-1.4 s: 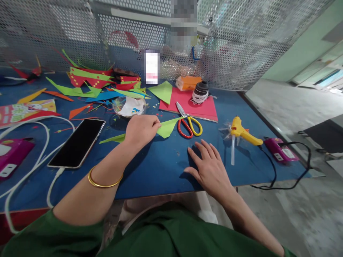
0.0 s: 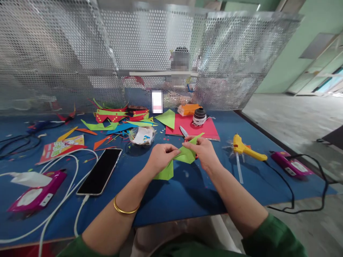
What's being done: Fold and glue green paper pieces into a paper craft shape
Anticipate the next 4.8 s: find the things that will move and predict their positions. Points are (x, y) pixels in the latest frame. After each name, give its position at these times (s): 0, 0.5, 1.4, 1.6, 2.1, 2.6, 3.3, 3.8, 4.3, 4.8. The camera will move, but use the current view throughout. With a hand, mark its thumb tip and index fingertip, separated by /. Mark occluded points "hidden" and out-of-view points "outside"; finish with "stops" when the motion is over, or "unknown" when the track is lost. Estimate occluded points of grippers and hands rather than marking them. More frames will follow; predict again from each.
folded green paper glasses shape: (177, 155) (176, 153) (178, 155) (178, 156) (177, 154) (177, 151) (178, 147) (176, 164) (178, 167) (178, 167)
left hand: (180, 151)/(179, 154) (180, 151)/(176, 155) (182, 152)/(179, 155) (181, 151)/(179, 157) (180, 153)/(177, 157) (181, 148)/(177, 149) (181, 150)/(176, 152) (172, 165)/(173, 166) (180, 188)/(182, 188) (178, 188)/(180, 188)
right hand: (181, 142)/(185, 139) (207, 127)/(209, 130) (185, 140)/(188, 144) (185, 140)/(188, 144) (200, 130)/(204, 137) (180, 145)/(183, 144) (187, 145)/(185, 147) (186, 177)/(181, 177) (190, 184)/(188, 185) (191, 183)/(188, 183)

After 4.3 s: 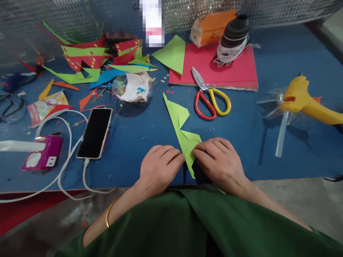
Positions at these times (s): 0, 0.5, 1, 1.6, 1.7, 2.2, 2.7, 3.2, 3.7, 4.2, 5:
left hand: (182, 157)/(185, 157) (181, 157)/(183, 157) (182, 152)/(182, 152) (181, 153)/(183, 154) (181, 154)/(183, 155) (181, 150)/(179, 154) (180, 148)/(179, 153) (179, 149)/(177, 155) (182, 148)/(178, 144) (182, 149)/(183, 142) (190, 177)/(186, 151)
right hand: (196, 153)/(193, 154) (197, 152)/(194, 151) (197, 147)/(196, 150) (197, 149)/(195, 153) (198, 149)/(196, 153) (194, 147)/(197, 151) (194, 148)/(197, 151) (193, 149)/(198, 151) stops

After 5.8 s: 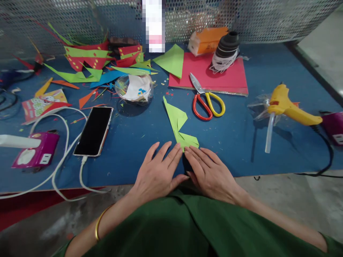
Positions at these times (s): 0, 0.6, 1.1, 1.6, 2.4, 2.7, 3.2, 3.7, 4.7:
folded green paper glasses shape: (177, 129) (178, 130) (178, 131) (178, 129) (179, 131) (178, 131) (169, 138) (159, 148) (188, 139)
left hand: (187, 174)/(183, 150) (184, 173)/(183, 154) (188, 174)/(185, 152) (190, 175)/(184, 152) (191, 172)/(184, 151) (183, 152)/(177, 143) (151, 155)/(158, 156) (122, 145)/(134, 139) (183, 158)/(185, 159)
right hand: (189, 169)/(185, 153) (188, 173)/(181, 155) (194, 173)/(190, 152) (191, 177)/(186, 155) (197, 174)/(189, 154) (200, 154)/(195, 141) (207, 128)/(200, 117) (184, 141)/(175, 140) (202, 158)/(193, 151)

